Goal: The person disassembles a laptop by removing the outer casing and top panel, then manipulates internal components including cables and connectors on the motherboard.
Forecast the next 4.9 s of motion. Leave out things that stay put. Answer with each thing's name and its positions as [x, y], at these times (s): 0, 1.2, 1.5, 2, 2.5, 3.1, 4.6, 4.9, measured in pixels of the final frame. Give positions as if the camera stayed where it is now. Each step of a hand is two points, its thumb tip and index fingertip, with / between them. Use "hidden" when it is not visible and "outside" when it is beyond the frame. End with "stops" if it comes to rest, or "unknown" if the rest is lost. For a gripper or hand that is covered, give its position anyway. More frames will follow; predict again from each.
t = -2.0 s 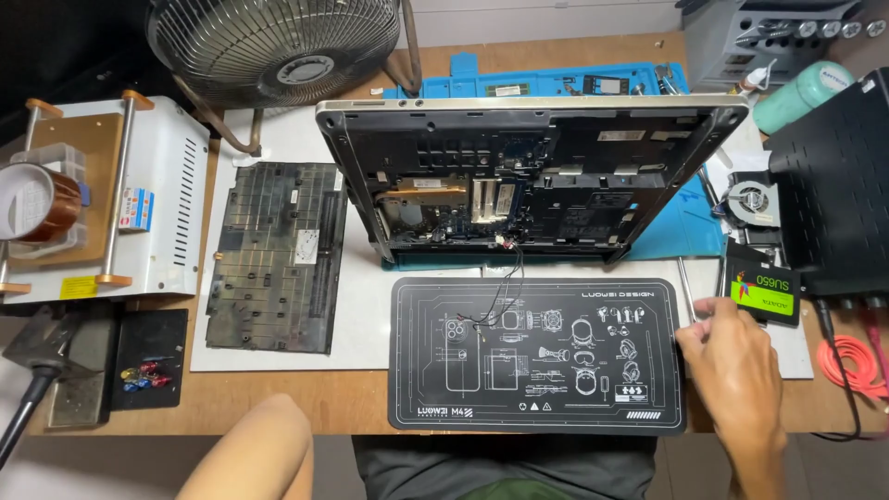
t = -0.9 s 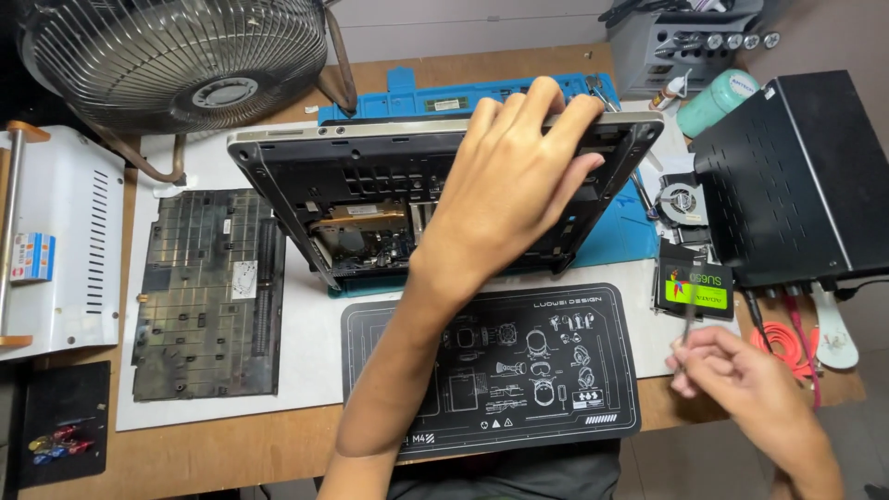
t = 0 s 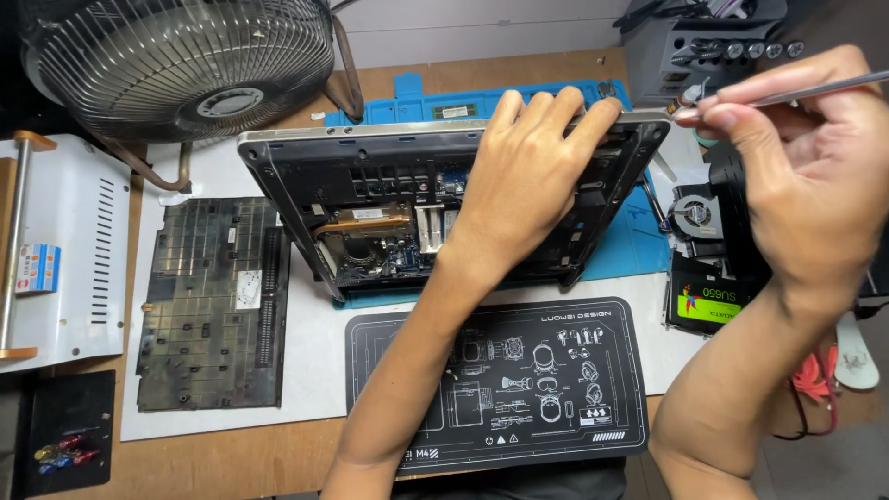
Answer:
silver HP laptop: [447, 206] [451, 208] [455, 204] [454, 206] [464, 201] [488, 208] [473, 208] [471, 208]
metal pry tool: [799, 94] [774, 178] [792, 158] [801, 86] [791, 101] [548, 148] [564, 153] [523, 192]
left hand: [560, 127]/[606, 108] [562, 139]/[606, 114] [557, 142]/[607, 112] [558, 143]/[613, 98] [483, 162]/[468, 113] [377, 185]/[352, 149] [435, 180]/[403, 147] [435, 174]/[402, 145]
right hand: [714, 89]/[743, 94] [679, 114]/[679, 136] [676, 109]/[686, 124] [675, 95]/[700, 107] [765, 75]/[744, 93] [455, 145]/[462, 140] [476, 139]/[483, 139] [462, 150]/[466, 156]

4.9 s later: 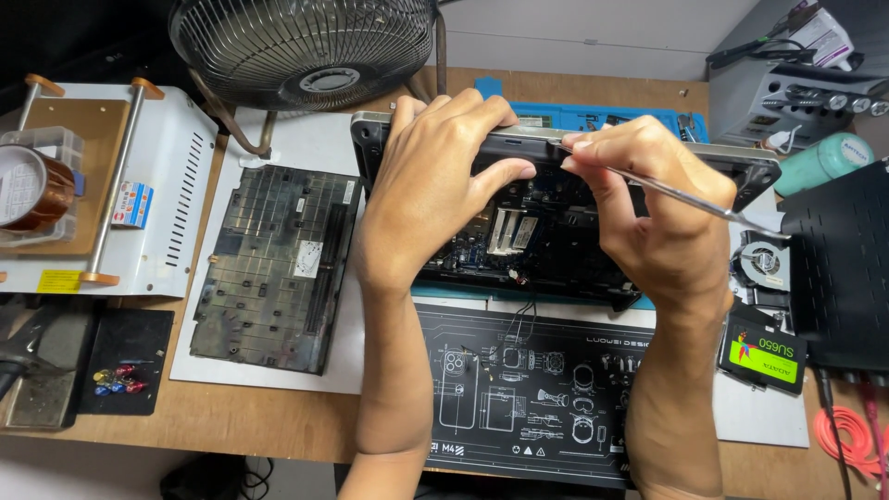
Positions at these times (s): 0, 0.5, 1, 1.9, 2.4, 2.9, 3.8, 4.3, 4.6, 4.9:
silver HP laptop: [545, 212] [544, 214] [544, 215] [549, 218] [547, 217] [547, 218] [550, 222] [551, 220] [552, 222] [532, 226]
metal pry tool: [676, 193] [634, 214] [631, 213] [720, 149] [722, 101] [691, 83] [708, 89] [737, 105] [686, 167] [572, 165]
left hand: [536, 171]/[511, 139] [539, 172]/[512, 138] [540, 171]/[514, 136] [543, 182]/[512, 146] [544, 183]/[519, 136] [546, 187]/[523, 135] [551, 180]/[544, 166] [516, 181]/[516, 144] [438, 164]/[430, 126] [418, 169]/[407, 133]
right hand: [578, 151]/[587, 156] [579, 147]/[562, 170] [577, 145]/[555, 166] [589, 140]/[599, 138] [607, 112]/[602, 126] [610, 104]/[629, 102] [614, 105]/[636, 112] [662, 95]/[689, 103] [566, 155]/[592, 150] [471, 149]/[479, 143]

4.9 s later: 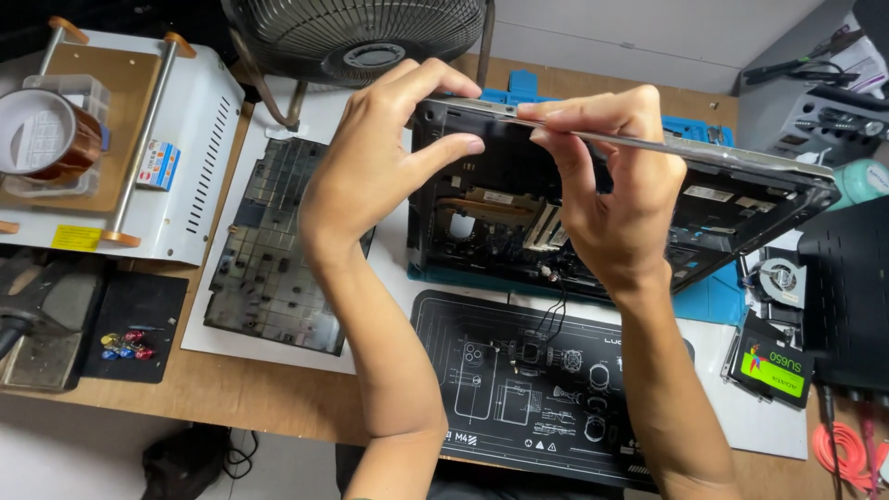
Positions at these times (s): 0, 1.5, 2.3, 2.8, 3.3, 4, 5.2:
silver HP laptop: [590, 208] [598, 216] [603, 218] [604, 219] [608, 219] [613, 209] [616, 218]
metal pry tool: [653, 146] [573, 102] [510, 161] [492, 65] [490, 67] [872, 224] [718, 289]
left hand: [479, 142]/[475, 103] [486, 146]/[465, 105] [489, 138]/[472, 108] [472, 148]/[474, 96] [474, 151]/[471, 90] [476, 121]/[493, 96] [547, 149]/[559, 131]
right hand: [547, 123]/[558, 117] [499, 94]/[504, 104] [482, 120]/[472, 133] [478, 53]/[488, 68] [483, 48]/[478, 77] [844, 211]/[831, 206] [695, 302]/[716, 296]

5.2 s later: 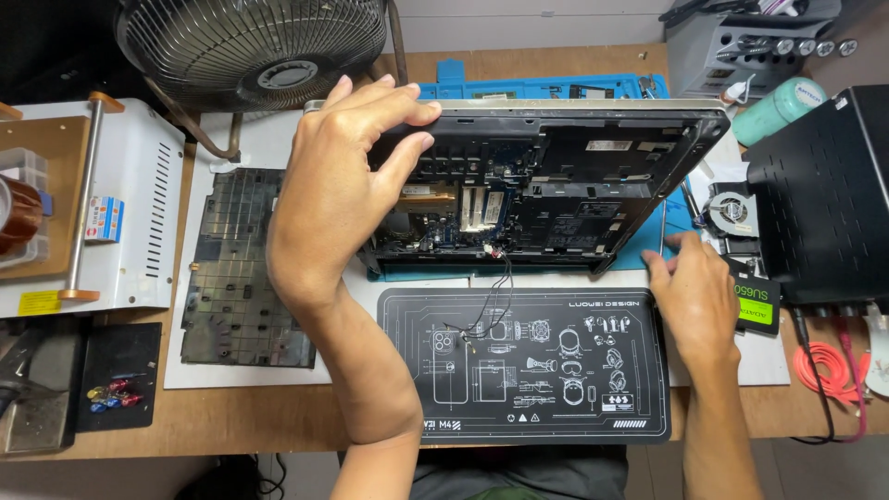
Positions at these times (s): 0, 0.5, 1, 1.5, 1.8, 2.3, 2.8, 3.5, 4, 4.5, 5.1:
silver HP laptop: [511, 187] [511, 189] [512, 187] [513, 189] [511, 189] [511, 187] [520, 193] [507, 279] [494, 288] stops
metal pry tool: [664, 236] [664, 243] [663, 256] stops
left hand: [430, 135]/[437, 115] [436, 139]/[444, 117] [438, 134]/[446, 113] [456, 151]/[437, 115] [456, 153]/[437, 118] [449, 153]/[437, 127] [445, 186]/[448, 123] [404, 340]/[273, 311] [410, 386]/[314, 335] [419, 404]/[317, 346] [388, 425]/[331, 372]
right hand: [650, 253]/[672, 243] [669, 143]/[733, 117] [682, 151]/[738, 136] [684, 156]/[742, 146] [681, 156]/[740, 146] [677, 156]/[736, 146] [683, 187]/[752, 177] [686, 334]/[754, 353] [698, 381]/[829, 391] [711, 177]/[723, 171] [667, 119]/[646, 121]

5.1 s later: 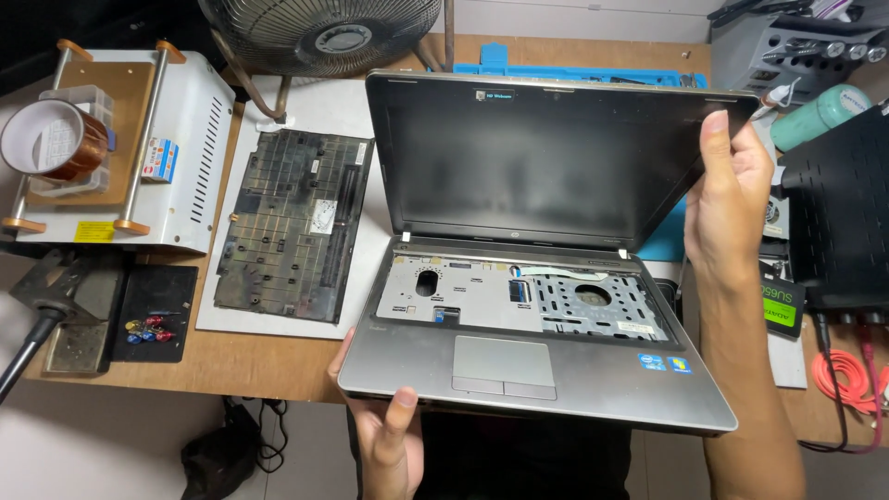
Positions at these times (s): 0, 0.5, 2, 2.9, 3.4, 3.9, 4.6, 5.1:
silver HP laptop: [521, 264] [518, 265] [545, 176] [538, 167] [541, 165] [545, 164] [531, 160] [531, 160]
left hand: [408, 390]/[355, 336] [398, 374]/[358, 317] [432, 253]/[399, 216] [439, 247]/[402, 211] [440, 251]/[402, 213] [422, 245]/[412, 223] [479, 190]/[478, 183] [515, 182]/[520, 182]
right hand: [714, 114]/[692, 116] [727, 128]/[724, 101] [787, 44]/[799, 19] outside outside outside outside/[794, 6] [559, 174]/[552, 168]

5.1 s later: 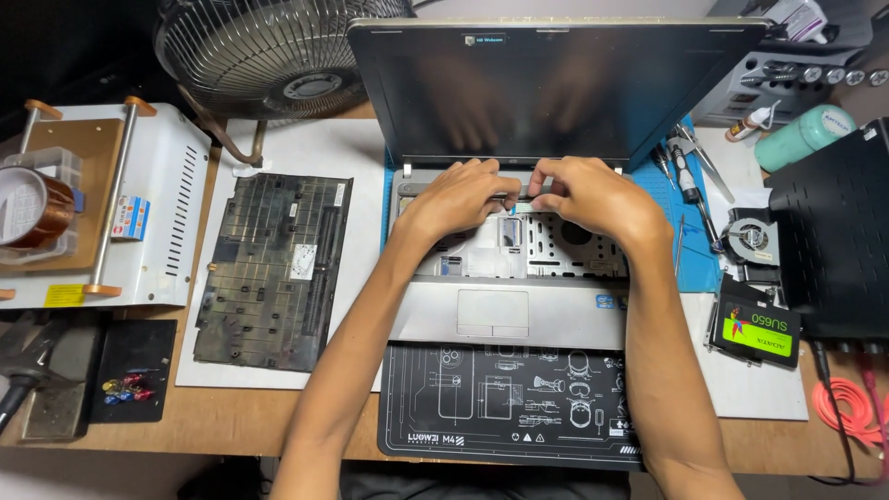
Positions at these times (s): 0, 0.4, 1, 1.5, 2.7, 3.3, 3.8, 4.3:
left hand: [499, 211]/[504, 211] [502, 209]/[507, 206] [506, 210]/[508, 214] [507, 208]/[507, 214] [507, 214]/[504, 202] [485, 224]/[503, 210] [485, 229]/[501, 211] [487, 231]/[499, 213]
right hand: [540, 205]/[534, 199] [542, 210]/[534, 198] [541, 217]/[538, 203] [534, 219]/[537, 207] [533, 225]/[546, 209] [537, 224]/[549, 210] [538, 220]/[551, 204] [543, 213]/[554, 201]

